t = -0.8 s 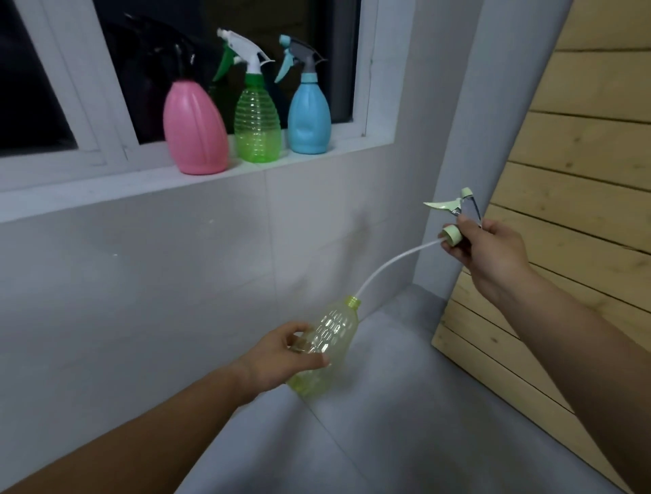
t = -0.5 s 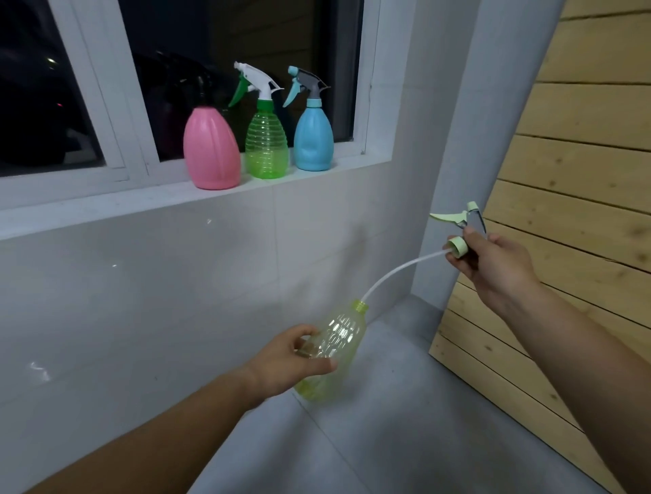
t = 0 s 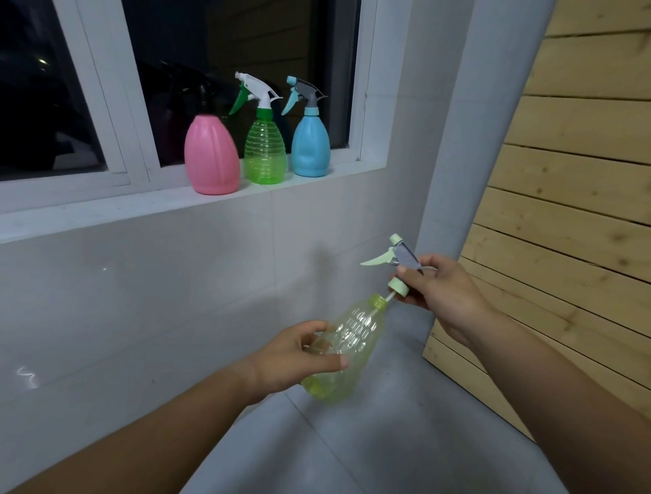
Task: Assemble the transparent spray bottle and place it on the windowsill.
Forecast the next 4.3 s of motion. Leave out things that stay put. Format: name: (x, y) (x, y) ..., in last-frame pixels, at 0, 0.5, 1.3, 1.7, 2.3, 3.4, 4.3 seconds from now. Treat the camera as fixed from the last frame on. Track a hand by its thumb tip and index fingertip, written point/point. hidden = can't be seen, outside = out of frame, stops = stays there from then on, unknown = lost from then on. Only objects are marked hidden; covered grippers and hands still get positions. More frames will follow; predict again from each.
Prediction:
transparent yellow-green bottle: (347, 346) (348, 357) (350, 355) (352, 359) (353, 349) (347, 343) (347, 326)
gray and pale green spray head with tube: (401, 260) (387, 269) (387, 265) (392, 269) (391, 263) (383, 260) (372, 241)
left hand: (350, 363)/(346, 336) (350, 368)/(350, 344) (348, 352)/(356, 345) (353, 356)/(360, 344) (357, 349)/(360, 334) (356, 356)/(353, 329) (355, 344)/(350, 313)
right hand: (398, 269)/(403, 268) (384, 280)/(384, 278) (385, 278)/(380, 273) (373, 284)/(377, 279) (378, 283)/(376, 271) (379, 278)/(370, 274) (373, 260)/(365, 257)

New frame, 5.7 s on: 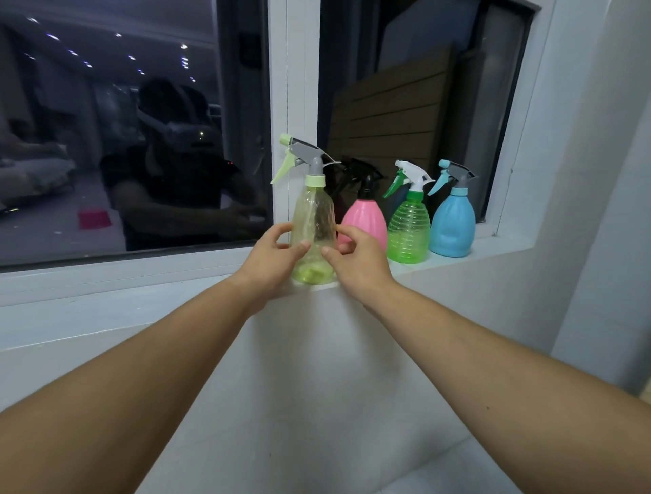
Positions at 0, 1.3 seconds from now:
left hand: (311, 240)/(304, 227) (305, 245)/(289, 233)
right hand: (322, 245)/(333, 223) (320, 262)/(328, 243)

